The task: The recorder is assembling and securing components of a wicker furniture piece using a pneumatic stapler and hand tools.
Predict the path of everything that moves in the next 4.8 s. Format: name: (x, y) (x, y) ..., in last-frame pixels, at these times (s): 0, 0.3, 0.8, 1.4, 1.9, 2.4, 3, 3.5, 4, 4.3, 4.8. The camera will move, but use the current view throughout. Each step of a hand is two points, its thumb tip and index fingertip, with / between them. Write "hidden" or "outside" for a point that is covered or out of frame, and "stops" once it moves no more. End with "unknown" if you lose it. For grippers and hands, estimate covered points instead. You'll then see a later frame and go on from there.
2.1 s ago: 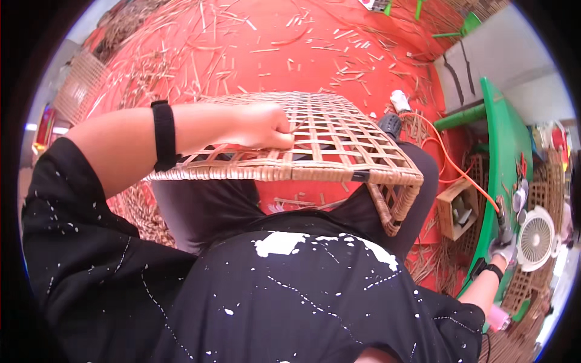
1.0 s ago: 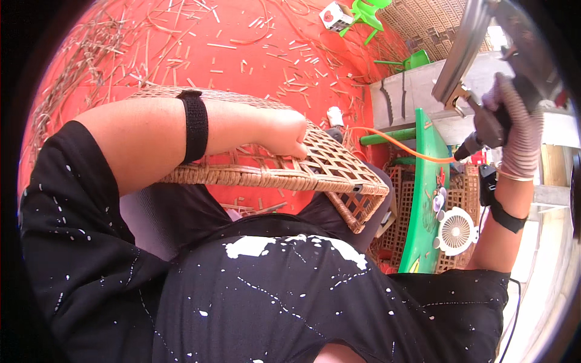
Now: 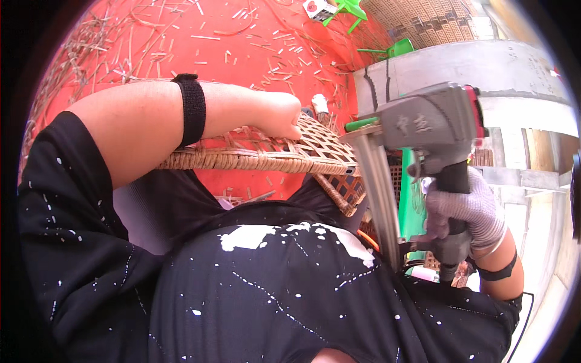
woven wicker furniture panel: (259, 141) (254, 144) (254, 141) (250, 143) stops
gray pneumatic stapler: (427, 159) (395, 147) (377, 141) (373, 137) (372, 135) (366, 130) (365, 135) (368, 140) (365, 134) stops
right hand: (437, 197)/(428, 187) (410, 192)/(413, 193) (399, 177)/(405, 182) (391, 179)/(397, 181) (392, 173)/(401, 180) (385, 164)/(393, 175) (391, 172)/(392, 174) (394, 179)/(398, 182) (392, 170)/(401, 177) (385, 164)/(401, 175) (390, 172)/(391, 175)

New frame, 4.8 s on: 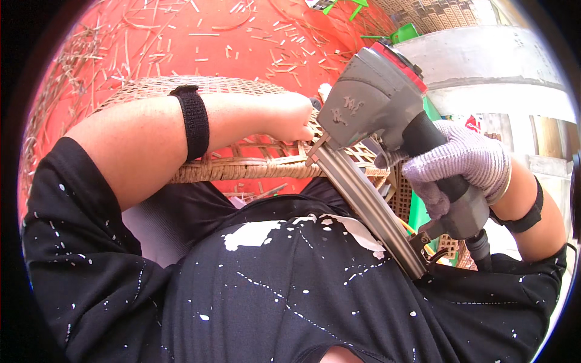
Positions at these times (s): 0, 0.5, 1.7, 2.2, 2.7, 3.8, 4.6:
woven wicker furniture panel: (259, 140) (260, 140) (261, 139) (265, 133) (300, 111) (246, 106) (228, 91)
gray pneumatic stapler: (383, 136) (384, 134) (400, 136) (432, 171) (429, 181) (437, 192) (437, 192)
yellow-handled cutters: hidden hidden hidden hidden hidden (405, 248) (430, 208)
left hand: (306, 136)/(290, 133) (306, 136)/(291, 134) (303, 135)/(287, 132) (310, 121)/(285, 124) (268, 102)/(254, 95) (150, 86)/(153, 78) (229, 86)/(230, 91)
right hand: (411, 174)/(411, 174) (409, 173)/(415, 176) (427, 174)/(425, 181) (443, 195)/(426, 175) (436, 191)/(429, 190) (410, 236)/(412, 247) (418, 210)/(422, 211)

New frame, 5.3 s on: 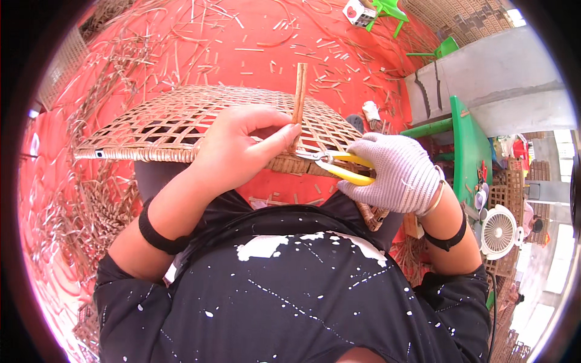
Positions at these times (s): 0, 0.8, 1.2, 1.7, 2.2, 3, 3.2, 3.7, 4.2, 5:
woven wicker furniture panel: (241, 123) (253, 121) (276, 128) (307, 107) (300, 71) (255, 49) (216, 40) (145, 49) (235, 47) (288, 59)
yellow-handled cutters: (338, 163) (333, 164) (465, 161) (477, 248) (452, 266) stops
short wicker offcut: (300, 100) (298, 100) (277, 199) hidden hidden hidden hidden hidden hidden hidden
left hand: (292, 133)/(291, 131) (290, 124)/(289, 125) (263, 171)/(259, 184) (281, 124)/(291, 97) (301, 30)/(297, 16) (211, 17)/outside (138, 28)/(140, 7) (61, 101)/(56, 95) (149, 100)/(146, 98) (247, 41)/(254, 8)
right hand: (351, 184)/(361, 160) (340, 179)/(351, 166) (445, 160)/(453, 147) (471, 239)/(475, 250) (453, 259)/(455, 272) (348, 119)/(343, 124) (318, 112)/(302, 130) (289, 21)/(274, 21) outside/(314, 4) (329, 62)/(316, 61)

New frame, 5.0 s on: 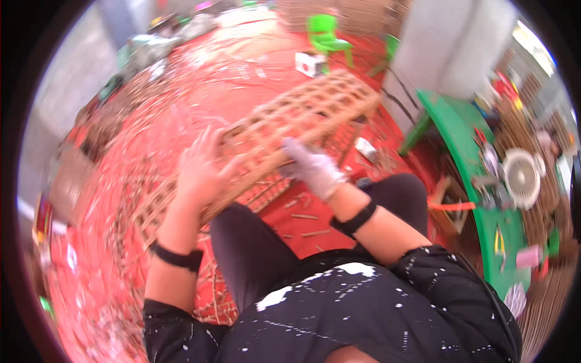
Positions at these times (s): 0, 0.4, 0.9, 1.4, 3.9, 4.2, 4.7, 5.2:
woven wicker furniture panel: (263, 154) (251, 147) (227, 132) (213, 143) hidden (297, 129) (272, 133) (272, 130)
bunch of long wicker strips: hidden hidden hidden hidden (417, 168) (389, 188) (314, 189) (316, 180)
left hand: (230, 155)/(223, 129) (194, 134)/(191, 117) (173, 132)/(168, 115) (161, 145)/(159, 126) unknown
right hand: (289, 143)/(284, 144) (396, 217)/(384, 217) (407, 269)/(408, 274) (419, 252)/(423, 251) (413, 181)/(404, 184) (362, 188)/(357, 196) (404, 279)/(403, 280) (416, 269)/(418, 271)

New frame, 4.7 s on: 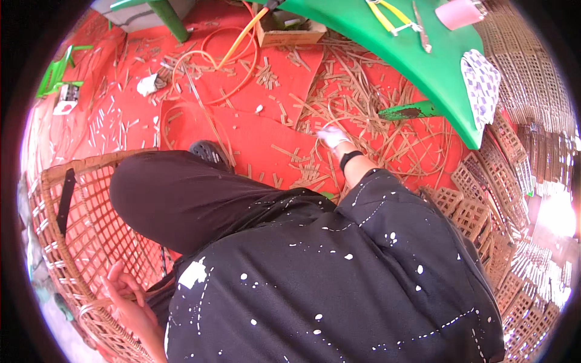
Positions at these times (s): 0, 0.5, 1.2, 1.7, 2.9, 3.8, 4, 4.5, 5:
woven wicker furniture panel: (91, 250) (89, 243) (87, 237) (96, 243) stops
bunch of long wicker strips: (127, 292) (120, 279) (125, 287) (133, 330) (126, 270) (97, 255) (120, 223) (149, 209) (148, 211)
left hand: (104, 281)/(117, 263) (99, 267)/(109, 251) (82, 295)/(81, 266) outside (161, 289)/(163, 286) (101, 228)/(114, 207) (113, 207)/(138, 191) (165, 178)/(177, 176) (168, 178)/(178, 175)
right hand: (312, 135)/(314, 132) (313, 113)/(319, 109) (149, 297)/(163, 287) (308, 91)/(326, 92) unknown

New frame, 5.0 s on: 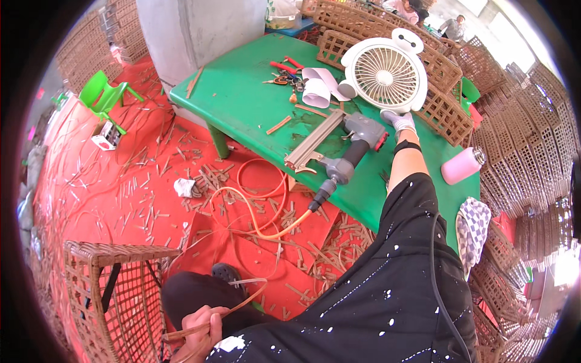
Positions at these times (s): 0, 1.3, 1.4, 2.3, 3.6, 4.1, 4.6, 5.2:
woven wicker furniture panel: (113, 304) (113, 304) (113, 304) (113, 304) (145, 340) (144, 342) (140, 336) (140, 319)
bunch of long wicker strips: (195, 330) (200, 327) (196, 325) (98, 350) (112, 351) (111, 344) outside (177, 362)
white desk fan: (385, 77) (395, 92) (384, 102) stops
right hand: (382, 113)/(398, 110) (395, 130)/(418, 132) (387, 134)/(412, 128) (110, 267)/(116, 265) (130, 264)/(125, 252) (149, 242)/(144, 232) (172, 332)/(175, 330) (189, 356)/(193, 357)

